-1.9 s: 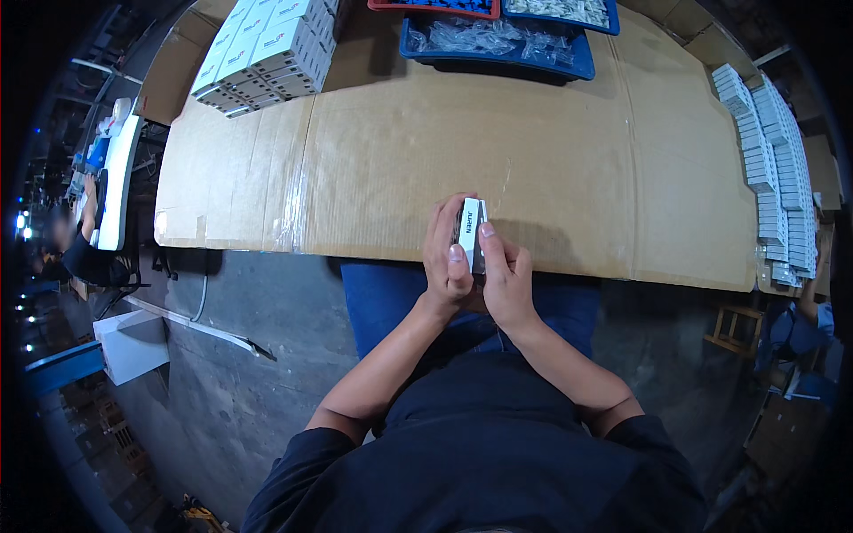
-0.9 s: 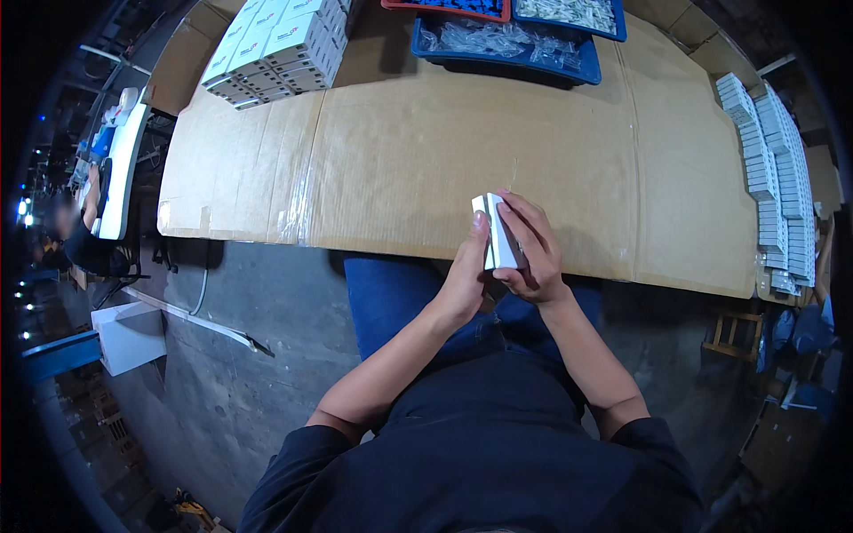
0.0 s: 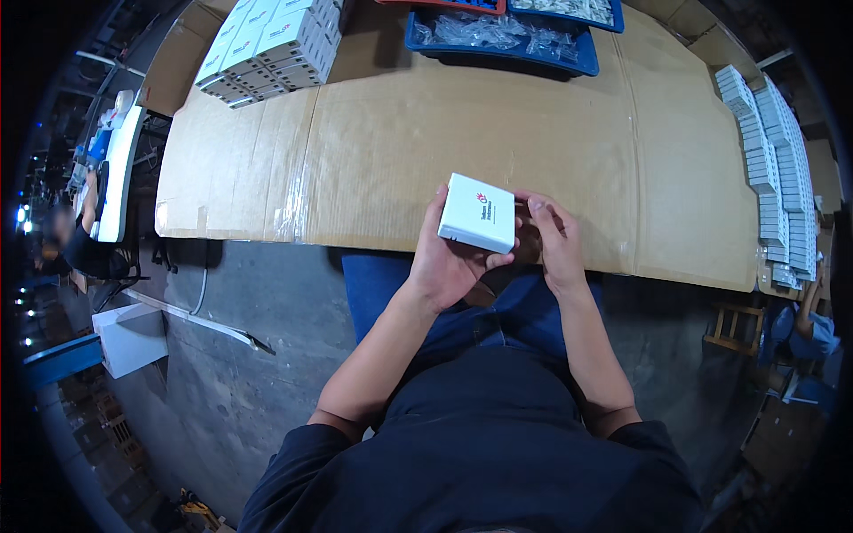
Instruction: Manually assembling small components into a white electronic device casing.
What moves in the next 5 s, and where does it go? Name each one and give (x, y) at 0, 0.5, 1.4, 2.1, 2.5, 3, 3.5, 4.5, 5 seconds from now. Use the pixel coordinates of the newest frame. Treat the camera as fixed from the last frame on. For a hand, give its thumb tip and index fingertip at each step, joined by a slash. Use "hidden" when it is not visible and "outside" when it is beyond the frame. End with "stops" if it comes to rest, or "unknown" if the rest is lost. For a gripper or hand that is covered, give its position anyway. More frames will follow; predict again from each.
white casing base: (469, 237) (499, 258) (442, 207) (466, 227) (464, 230) (451, 203) (474, 231) (456, 190) (448, 152)
white square casing cover: (480, 211) (512, 265) (471, 214) (476, 225) (476, 232) (468, 209) (495, 236) (522, 212) (537, 154)
left hand: (440, 190)/(500, 201) (495, 276)/(520, 222) (445, 201)/(468, 189) (487, 256)/(456, 183) (463, 245)/(456, 194) (449, 228)/(447, 178) (465, 214)/(506, 219) (435, 218)/(425, 178) (480, 215)/(468, 167)
right hand: (533, 203)/(518, 194) (553, 230)/(513, 217) (525, 204)/(505, 200) (477, 217)/(462, 204) (478, 226)/(460, 249) (498, 221)/(473, 204) (474, 278)/(491, 200) (524, 248)/(531, 219) (531, 189)/(540, 170)

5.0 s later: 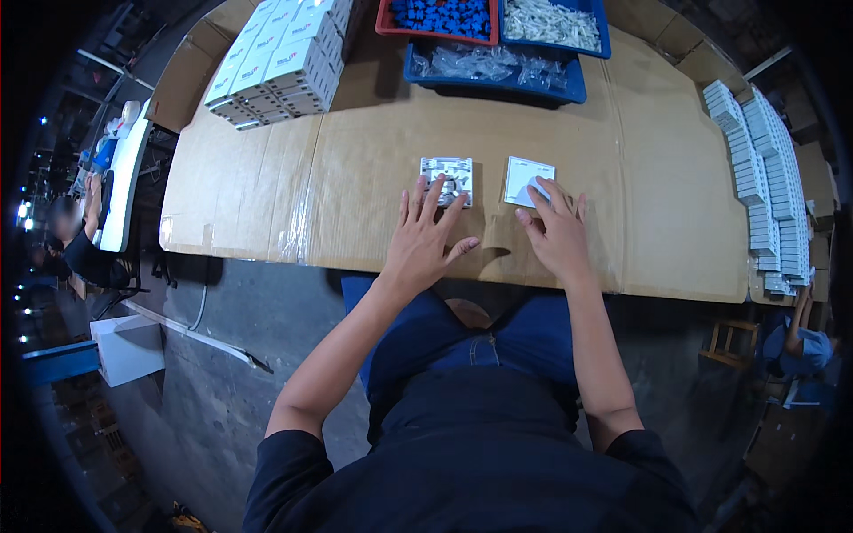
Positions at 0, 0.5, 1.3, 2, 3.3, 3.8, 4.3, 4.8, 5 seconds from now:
small clear plastic bag: hidden hidden (536, 116) (486, 217) (480, 213) (481, 210) (474, 213) (481, 218) (478, 232)
left hand: (475, 241)/(464, 195) (470, 235)/(450, 188) (447, 216)/(436, 191) (473, 206)/(485, 216) (481, 236)/(485, 228) (484, 234)/(487, 226) (482, 238)/(479, 230) (480, 234)/(481, 234) (474, 219)/(482, 221)
right hand: (523, 216)/(532, 196) (564, 111)/(564, 108) (553, 134)/(556, 128) (497, 229)/(491, 225) (494, 231)/(492, 222) (499, 226)/(492, 219) (492, 230)/(486, 221) (502, 229)/(502, 221) (498, 239)/(498, 220)

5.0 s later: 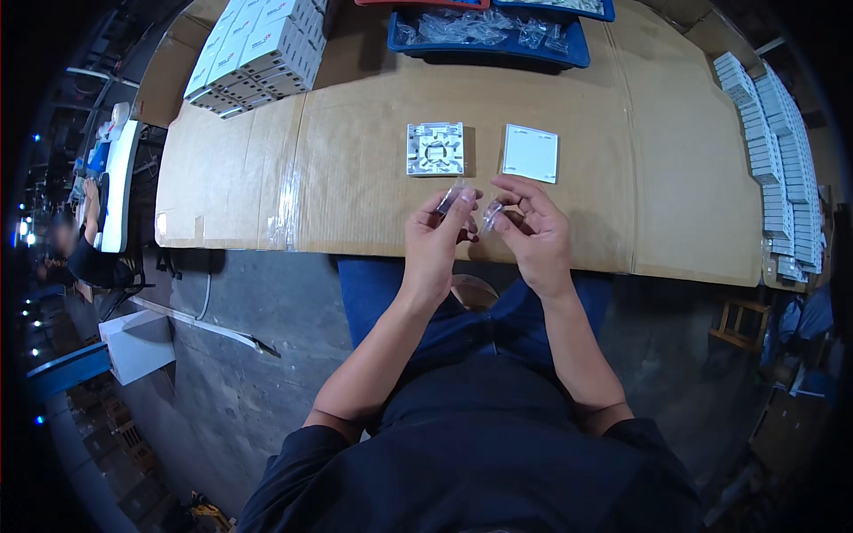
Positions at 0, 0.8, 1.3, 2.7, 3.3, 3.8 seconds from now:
small clear plastic bag: (472, 208) (487, 213) (482, 213) (469, 214) (474, 224) (475, 226)
left hand: (467, 194)/(477, 196) (480, 237)/(486, 198) (480, 235)/(482, 198) (458, 185)/(497, 216) (463, 194)/(498, 232) (465, 196)/(499, 237)
right hand: (494, 214)/(494, 193) (495, 212)/(496, 187) (492, 219)/(489, 217) (561, 69)/(554, 67) outside outside

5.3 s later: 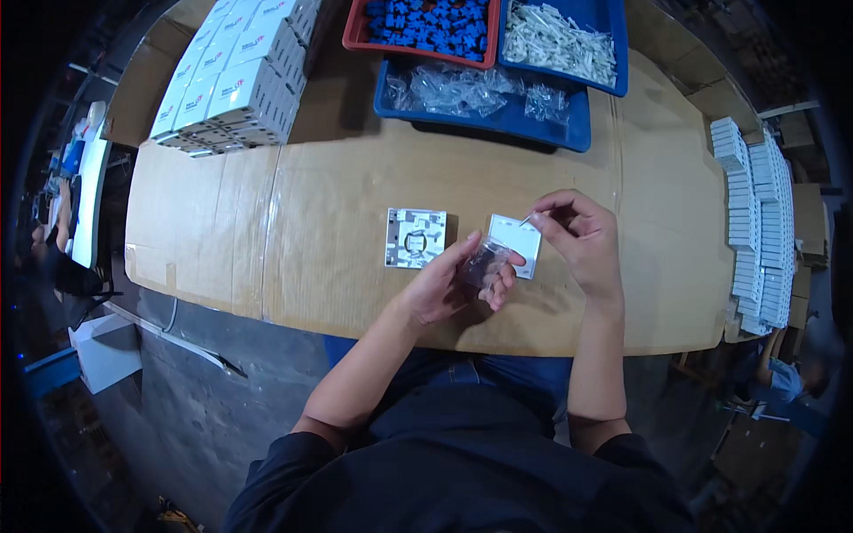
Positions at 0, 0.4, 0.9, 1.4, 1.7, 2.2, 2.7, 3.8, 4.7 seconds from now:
small clear plastic bag: (485, 264) (482, 299) (472, 328) (470, 334) (451, 305) (450, 305) (453, 315) (449, 312) (452, 319)
small thin screw: (526, 220) (488, 283) hidden hidden hidden hidden hidden hidden hidden
white plastic wall plug: hidden hidden hidden hidden hidden hidden hidden (615, 183) (457, 312)
left hand: (468, 230)/(515, 265) (474, 269)/(502, 301) (461, 306)/(492, 325) (448, 303)/(489, 324) (438, 279)/(482, 302) (430, 277)/(475, 303) (436, 285)/(479, 314) (432, 287)/(473, 309) (450, 292)/(481, 308)
right hand: (535, 218)/(536, 208) (506, 283)/(501, 277) (471, 322)/(456, 310) (472, 335)/(459, 320) (551, 181)/(543, 179) (577, 28)/(574, 26) (556, 10)/(552, 9) (622, 201)/(626, 161) (470, 310)/(465, 303)

